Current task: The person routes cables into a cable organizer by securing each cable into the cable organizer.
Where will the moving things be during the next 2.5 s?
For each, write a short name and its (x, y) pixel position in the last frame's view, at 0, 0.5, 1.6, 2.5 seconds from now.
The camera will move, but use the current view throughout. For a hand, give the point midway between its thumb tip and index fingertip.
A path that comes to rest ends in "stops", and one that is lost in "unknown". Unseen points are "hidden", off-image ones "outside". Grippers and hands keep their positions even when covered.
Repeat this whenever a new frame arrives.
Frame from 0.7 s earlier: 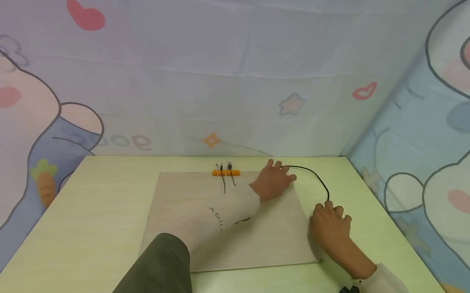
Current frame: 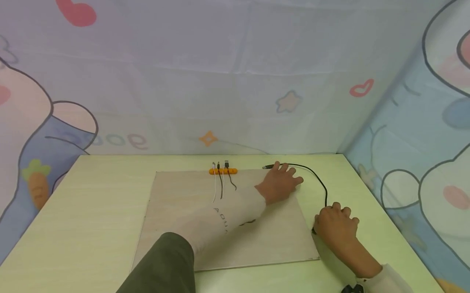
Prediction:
thick black USB cable: (316, 175) (314, 175) (303, 183) (303, 179)
left hand: (290, 182) (297, 184) (298, 177) (298, 176)

